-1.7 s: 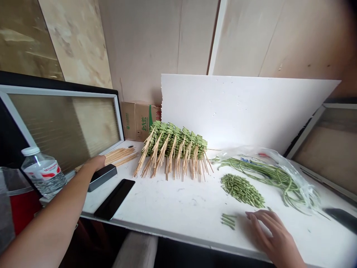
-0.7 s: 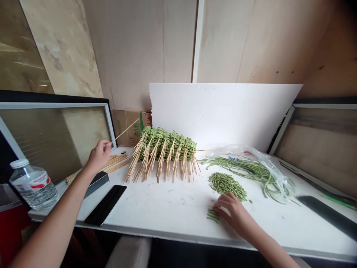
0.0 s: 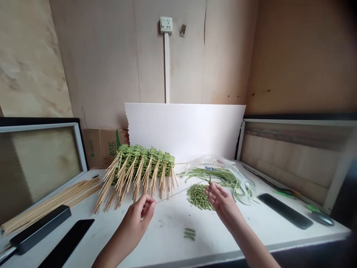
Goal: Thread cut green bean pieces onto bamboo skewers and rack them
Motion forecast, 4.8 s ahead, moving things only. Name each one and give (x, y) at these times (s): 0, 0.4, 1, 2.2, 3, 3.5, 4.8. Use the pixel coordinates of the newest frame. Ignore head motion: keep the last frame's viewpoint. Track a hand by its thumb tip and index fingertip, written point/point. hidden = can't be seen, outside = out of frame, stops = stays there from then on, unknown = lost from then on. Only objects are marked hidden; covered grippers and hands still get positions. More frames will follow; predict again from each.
bamboo skewer: (176, 194) (180, 200) (179, 199) (179, 200) (179, 201) (184, 204) (178, 197)
cut green bean piece: (210, 181) (208, 182) (208, 186) (208, 187) (207, 190) (202, 200) (185, 192)
left hand: (156, 203)/(154, 207) (162, 209)/(158, 216) (162, 208)/(158, 215) (161, 207)/(161, 212) (161, 208)/(161, 213) (166, 211)/(167, 216) (164, 206)/(164, 212)
right hand: (211, 185)/(208, 183) (210, 185)/(206, 184) (210, 186)/(206, 186) (210, 188)/(207, 189) (209, 191)/(206, 191) (202, 198)/(200, 199) (190, 226)/(191, 232)

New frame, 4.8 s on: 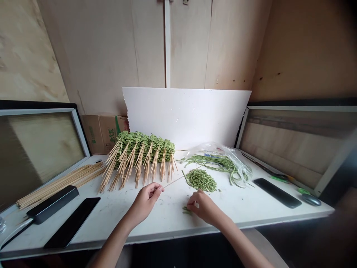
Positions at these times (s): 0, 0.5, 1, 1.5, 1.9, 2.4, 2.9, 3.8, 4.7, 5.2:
bamboo skewer: (177, 180) (178, 180) (180, 184) (180, 185) (180, 185) (179, 186) (179, 184) (180, 185) (183, 188) (183, 189)
cut green bean piece: (184, 176) (184, 177) (188, 182) (187, 183) (187, 183) (187, 184) (187, 182) (188, 182) (190, 184) (188, 186)
cut green bean piece: (188, 206) (200, 180) (207, 173) (208, 174) (209, 173) (207, 176) (207, 175) (206, 175) (195, 182) (191, 185)
left hand: (163, 188)/(164, 193) (163, 188)/(164, 194) (166, 190)/(166, 196) (165, 191)/(165, 196) (165, 191)/(165, 195) (164, 191)/(164, 195) (163, 190)/(163, 194) (165, 191)/(164, 194) (159, 200)/(166, 203) (164, 196)/(167, 203)
right hand: (188, 205)/(188, 211) (198, 182)/(197, 183) (210, 173)/(205, 174) (209, 175)/(206, 174) (209, 177)/(208, 173) (207, 179)/(207, 176) (209, 175)/(205, 173) (208, 174)/(204, 175) (198, 182)/(195, 184) (192, 186)/(190, 188)

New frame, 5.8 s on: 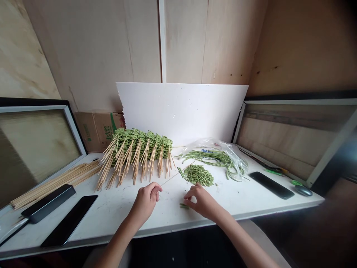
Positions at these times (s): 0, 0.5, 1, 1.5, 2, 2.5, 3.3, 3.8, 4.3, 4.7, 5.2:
bamboo skewer: (175, 176) (176, 176) (176, 178) (178, 180) (179, 182) (178, 182) (177, 183) (178, 183) (178, 181) (177, 184) (177, 184)
cut green bean piece: (180, 172) (180, 173) (183, 176) (184, 177) (185, 179) (184, 179) (184, 180) (183, 180) (186, 177) (183, 180) (182, 182)
cut green bean piece: (181, 171) (182, 172) (184, 175) (186, 176) (187, 178) (186, 178) (185, 179) (185, 179) (187, 177) (185, 180) (184, 181)
cut green bean piece: (184, 204) (184, 203) (201, 173) (203, 168) (204, 169) (204, 170) (203, 172) (203, 173) (204, 169) (203, 173) (202, 174)
right hand: (185, 201)/(184, 202) (186, 200)/(186, 204) (202, 171)/(199, 173) (206, 168)/(201, 169) (206, 168)/(202, 171) (205, 170)/(203, 170) (204, 171)/(202, 171) (203, 172)/(201, 171) (206, 168)/(203, 169) (204, 172)/(202, 173) (201, 173)/(201, 174)

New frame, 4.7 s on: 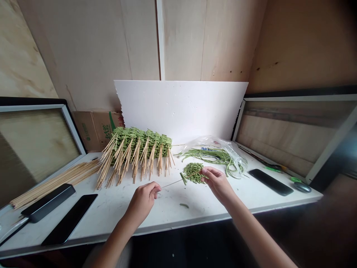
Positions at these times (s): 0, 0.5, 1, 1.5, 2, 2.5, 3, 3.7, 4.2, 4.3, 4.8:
cut green bean piece: (202, 171) (201, 172) (201, 172) (190, 176) (204, 167) (206, 164) (203, 164) (202, 169) (199, 172) (199, 173) (201, 168)
right hand: (203, 170)/(201, 171) (200, 171)/(200, 172) (200, 172)/(198, 171) (190, 178)/(189, 176) (204, 168)/(201, 170) (207, 167)/(203, 165) (205, 166)/(201, 167) (202, 170)/(199, 170) (200, 172)/(197, 171) (199, 173)/(196, 171) (202, 168)/(199, 169)

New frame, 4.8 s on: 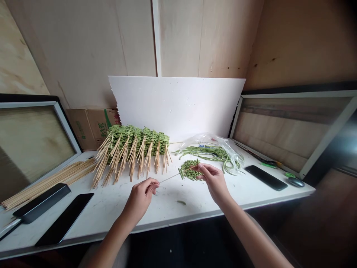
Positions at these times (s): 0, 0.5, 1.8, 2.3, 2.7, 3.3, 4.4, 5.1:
cut green bean piece: (198, 165) (197, 168) (182, 171) (183, 173) (183, 174) (184, 173) stops
cut green bean piece: (181, 202) (181, 202) (200, 167) (199, 166) (199, 168) (199, 165) (190, 174) (197, 167)
left hand: (157, 183)/(159, 186) (158, 186)/(160, 193) (158, 184)/(158, 189) (158, 185)/(159, 191) (157, 186)/(158, 191) (157, 184)/(159, 190) (161, 188)/(164, 193) (159, 185)/(161, 191)
right hand: (199, 165)/(196, 166) (196, 169)/(193, 168) (202, 165)/(198, 166) (200, 165)/(197, 166) (201, 165)/(198, 167) (201, 165)/(199, 164) (191, 172)/(189, 171) (197, 167)/(195, 168)

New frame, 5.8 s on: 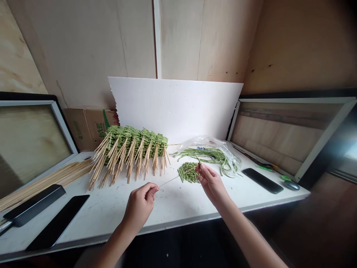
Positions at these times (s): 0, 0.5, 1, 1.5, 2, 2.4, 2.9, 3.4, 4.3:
cut green bean piece: (199, 163) (198, 163) (199, 163) (197, 168) (187, 176) (188, 174) (187, 174) (191, 171) (199, 165)
right hand: (202, 166)/(198, 166) (200, 166)/(197, 166) (201, 166)/(199, 166) (198, 168)/(196, 169) (187, 176)/(186, 179) (192, 173)/(189, 174) (189, 176)/(186, 174) unknown

